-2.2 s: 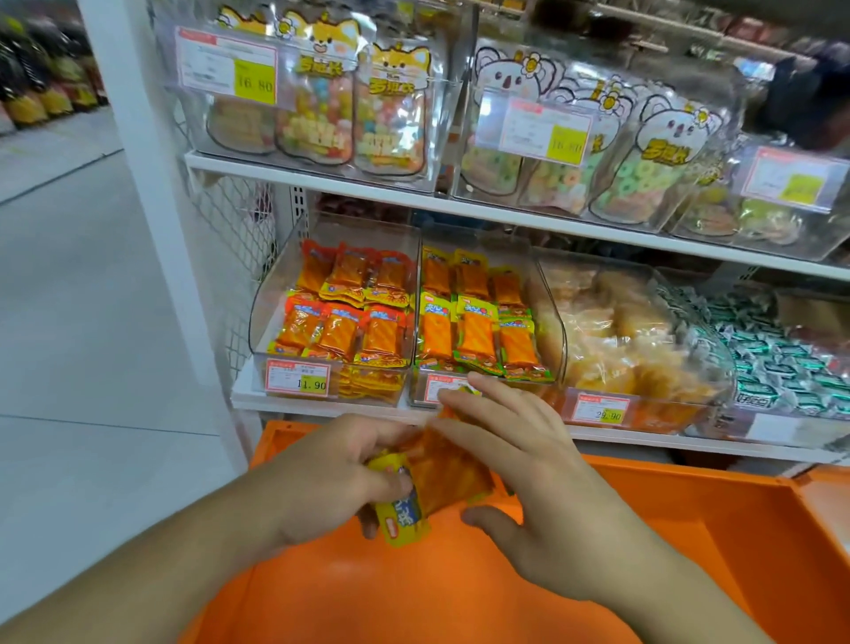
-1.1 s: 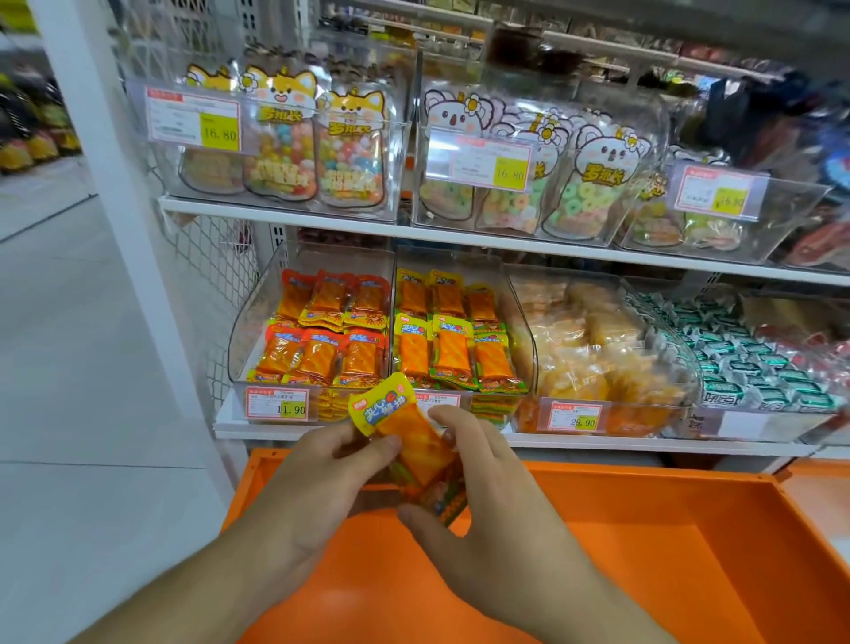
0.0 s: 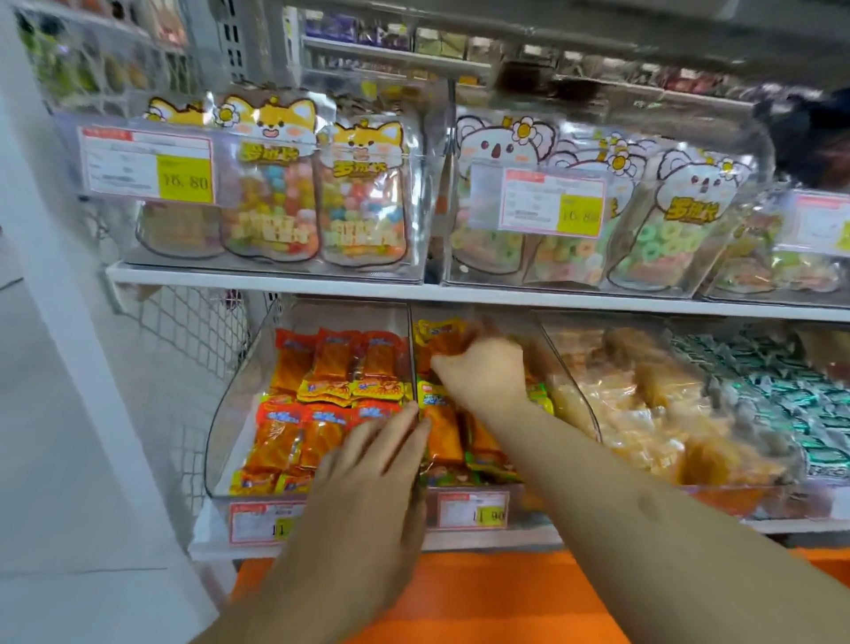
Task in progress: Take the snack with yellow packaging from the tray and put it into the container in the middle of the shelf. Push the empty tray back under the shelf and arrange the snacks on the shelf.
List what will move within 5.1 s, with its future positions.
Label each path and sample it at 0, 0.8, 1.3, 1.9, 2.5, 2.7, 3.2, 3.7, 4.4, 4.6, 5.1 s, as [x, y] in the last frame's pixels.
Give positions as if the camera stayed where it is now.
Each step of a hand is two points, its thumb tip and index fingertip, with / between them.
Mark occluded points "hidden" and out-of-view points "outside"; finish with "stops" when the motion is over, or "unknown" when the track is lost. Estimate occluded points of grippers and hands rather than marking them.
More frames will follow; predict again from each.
orange drawer tray: [511, 611] [511, 611] [511, 611] [511, 611] outside outside outside outside outside outside [586, 643]
left hand: [432, 499]/[437, 415] [418, 532]/[431, 427] [429, 491]/[434, 404] outside/[485, 560] outside outside outside outside outside [426, 639]/[413, 616] [432, 631]/[415, 602]
right hand: [441, 354]/[457, 359] [439, 363]/[448, 332] [438, 371]/[450, 331] outside/[536, 543] outside outside outside outside outside outside [487, 631]/[480, 603]

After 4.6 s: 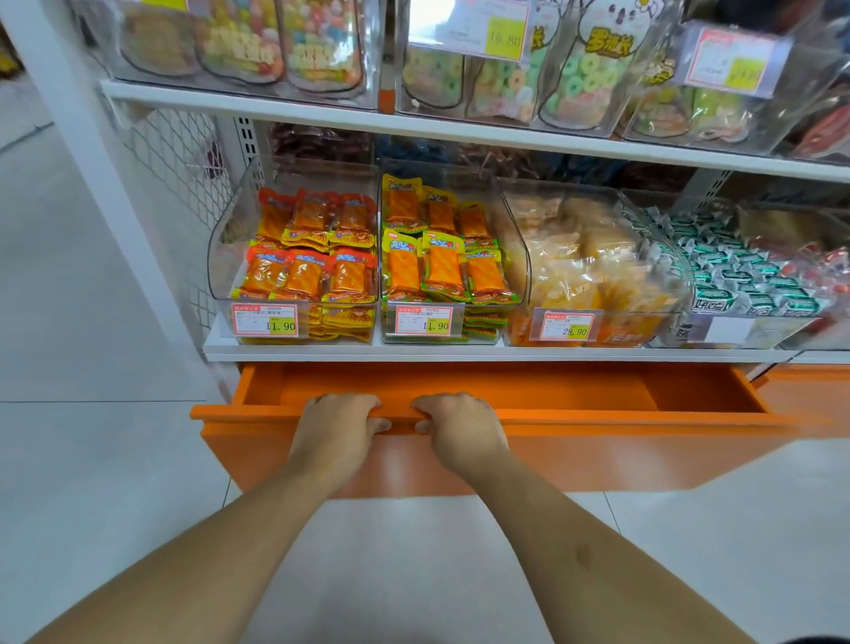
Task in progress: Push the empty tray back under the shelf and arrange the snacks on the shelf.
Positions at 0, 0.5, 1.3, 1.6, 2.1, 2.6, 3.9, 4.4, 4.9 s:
orange drawer tray: [502, 414] [501, 409] [490, 414] [491, 409] [482, 405] [459, 413] stops
left hand: [388, 408]/[380, 398] [392, 403]/[381, 390] [380, 470]/[363, 407] [378, 447]/[363, 386] [376, 428]/[361, 368] [380, 416]/[365, 364] [423, 278]/[422, 269] [424, 254]/[425, 245] [435, 236]/[423, 207]
right hand: [430, 417]/[420, 419] [434, 407]/[431, 394] [498, 475]/[502, 405] [495, 454]/[496, 387] [485, 438]/[491, 370] [491, 433]/[487, 369] [468, 282]/[449, 255] [467, 261]/[457, 233] [454, 231]/[460, 212]

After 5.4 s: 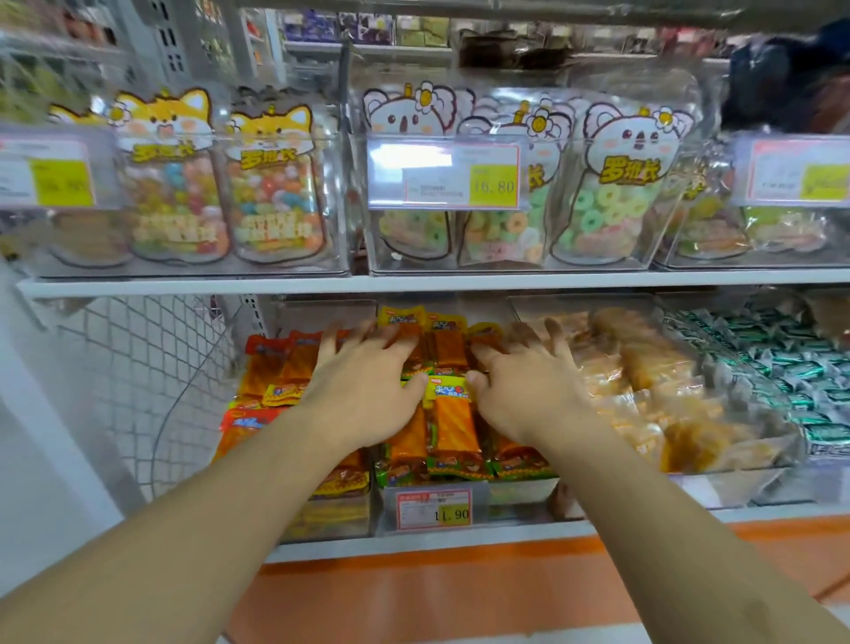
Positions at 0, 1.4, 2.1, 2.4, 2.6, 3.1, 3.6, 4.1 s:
left hand: [430, 365]/[419, 327] [281, 419]/[293, 366] [273, 452]/[278, 423] [272, 448]/[276, 409] [279, 423]/[276, 359] [285, 423]/[287, 371] [428, 466]/[438, 409] [448, 493]/[446, 445]
right hand: [469, 364]/[474, 339] [313, 433]/[308, 411] [322, 475]/[307, 439] [324, 465]/[307, 424] [315, 425]/[320, 367] [306, 413]/[310, 362] [487, 472]/[482, 415] [485, 497]/[474, 432]

